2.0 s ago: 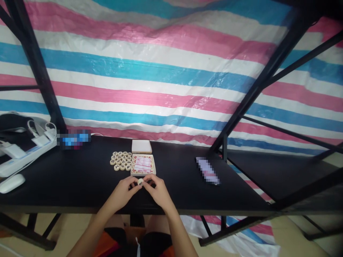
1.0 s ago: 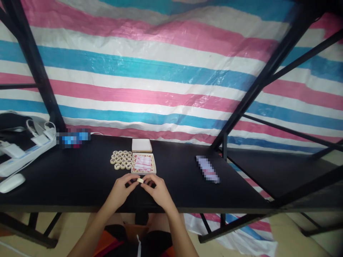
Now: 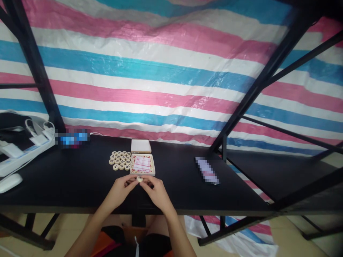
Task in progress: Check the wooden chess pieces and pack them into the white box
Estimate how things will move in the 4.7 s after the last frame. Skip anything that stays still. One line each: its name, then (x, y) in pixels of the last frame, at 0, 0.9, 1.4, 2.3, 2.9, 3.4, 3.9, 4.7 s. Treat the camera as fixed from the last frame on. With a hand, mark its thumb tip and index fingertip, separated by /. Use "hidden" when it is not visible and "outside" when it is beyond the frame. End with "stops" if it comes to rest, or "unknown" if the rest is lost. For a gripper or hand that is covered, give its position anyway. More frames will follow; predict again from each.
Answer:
round wooden chess piece: (140, 179) (150, 152) (152, 157) stops
round wooden chess piece: (116, 167) (116, 167) (116, 167) (116, 167) (140, 182) stops
left hand: (138, 181)/(141, 179) (134, 181)/(139, 173) (135, 182)/(138, 172) (116, 171)/(114, 167) (142, 185)/(144, 179) (140, 183)/(142, 184) stops
right hand: (142, 183)/(139, 180) (151, 155)/(151, 154) (153, 159)/(150, 157) (161, 165)/(159, 162) (143, 183)/(141, 180) (142, 185)/(141, 180) (145, 184)/(143, 182) (145, 185)/(142, 182)

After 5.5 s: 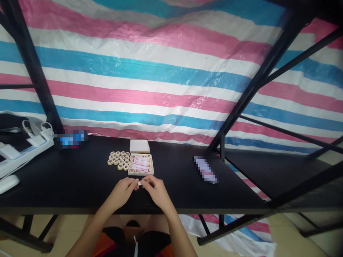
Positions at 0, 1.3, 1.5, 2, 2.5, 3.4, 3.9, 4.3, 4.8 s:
round wooden chess piece: (140, 183) (145, 161) (142, 157) stops
round wooden chess piece: (120, 167) (120, 167) (120, 167) (120, 167) (120, 167) (138, 184) stops
left hand: (137, 179)/(137, 191) (135, 181)/(138, 171) (135, 182)/(139, 175) (136, 183)/(140, 180) (135, 182)/(139, 178) (133, 186)/(136, 186) (133, 189)/(139, 183) (136, 185)/(139, 184) (135, 186)/(139, 181)
right hand: (142, 182)/(141, 184) (146, 165)/(146, 162) (144, 158)/(144, 157) (144, 161)/(144, 161) (149, 160)/(146, 158) (140, 185)/(137, 182) stops

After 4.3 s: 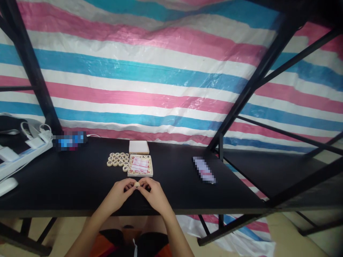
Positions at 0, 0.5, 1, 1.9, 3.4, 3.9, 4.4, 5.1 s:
round wooden chess piece: (137, 184) (137, 184) (138, 184) (138, 184) (136, 189) (136, 186) (137, 185) (136, 158)
left hand: (136, 187)/(139, 185) (134, 187)/(138, 182) (135, 186)/(139, 182) (135, 186)/(138, 183) (134, 190)/(139, 191) (136, 185)/(137, 185) (136, 185)/(139, 187) (135, 159)/(136, 158)
right hand: (139, 187)/(138, 186) (139, 188)/(137, 185) (138, 188)/(136, 183) (140, 189)/(137, 182) (139, 192)/(137, 189) (137, 191)/(136, 184) (140, 185)/(137, 187) (145, 182)/(142, 175)

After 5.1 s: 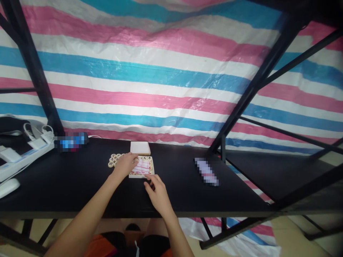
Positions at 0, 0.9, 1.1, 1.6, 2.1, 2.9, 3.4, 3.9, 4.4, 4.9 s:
round wooden chess piece: (127, 169) (127, 169) (126, 171) (138, 188) (139, 187) (140, 187) (140, 188) (139, 190) (139, 184) (139, 188)
left hand: (137, 160)/(138, 159) (124, 171)/(126, 169) (124, 176)/(126, 174) (137, 190)/(139, 188) (137, 191)/(142, 181) (138, 189)/(143, 183) (136, 190)/(140, 187) (134, 193)/(138, 193) (137, 186)/(140, 184) (136, 184)/(138, 194)
right hand: (147, 183)/(143, 177) (147, 182)/(144, 178) (147, 183)/(143, 180) (145, 185)/(141, 182) (143, 187)/(139, 184) (142, 187)/(140, 186) (142, 191)/(141, 189) (142, 192)/(141, 192) (140, 190)/(138, 185) (140, 188)/(141, 192)

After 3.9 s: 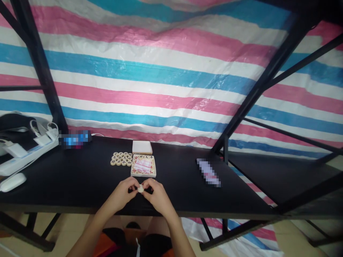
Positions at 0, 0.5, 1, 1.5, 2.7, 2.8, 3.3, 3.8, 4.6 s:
round wooden chess piece: (140, 188) (140, 183) (141, 186) (140, 183) (138, 157) stops
round wooden chess piece: (113, 163) (113, 163) (113, 163) (113, 163) (113, 164) (111, 166) (141, 184) (143, 182) (144, 182)
left hand: (136, 191)/(140, 191) (139, 184)/(142, 182) (138, 182)/(139, 192) (139, 183)/(141, 179) (112, 168)/(114, 165) (111, 170)/(114, 168) (141, 187)/(145, 185) (142, 186)/(145, 181) (143, 186)/(147, 179)
right hand: (143, 191)/(143, 190) (141, 189)/(139, 183) (142, 186)/(142, 191) (144, 188)/(142, 182) (148, 182)/(145, 182) (147, 182)/(145, 183) (145, 183)/(142, 183) (146, 182)/(144, 181) (147, 184)/(142, 180)

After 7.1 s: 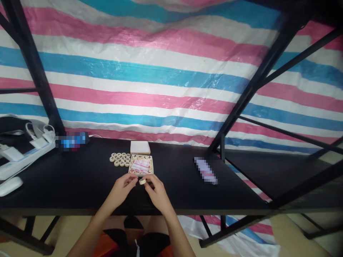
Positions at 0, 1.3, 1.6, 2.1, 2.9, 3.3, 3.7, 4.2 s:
round wooden chess piece: (143, 181) (141, 183) (141, 186) (140, 182) (139, 183) (140, 183) (139, 183) (152, 159)
left hand: (137, 180)/(139, 181) (137, 186)/(142, 183) (137, 188)/(141, 187) (137, 185)/(141, 180) (139, 180)/(140, 189) (140, 184)/(142, 182) (139, 187)/(141, 180) (134, 181)/(138, 173)
right hand: (146, 184)/(141, 181) (144, 187)/(140, 184) (145, 188)/(143, 187) (142, 186)/(140, 182) (142, 183)/(139, 186) (141, 186)/(138, 180) (143, 184)/(139, 179) (155, 161)/(154, 159)

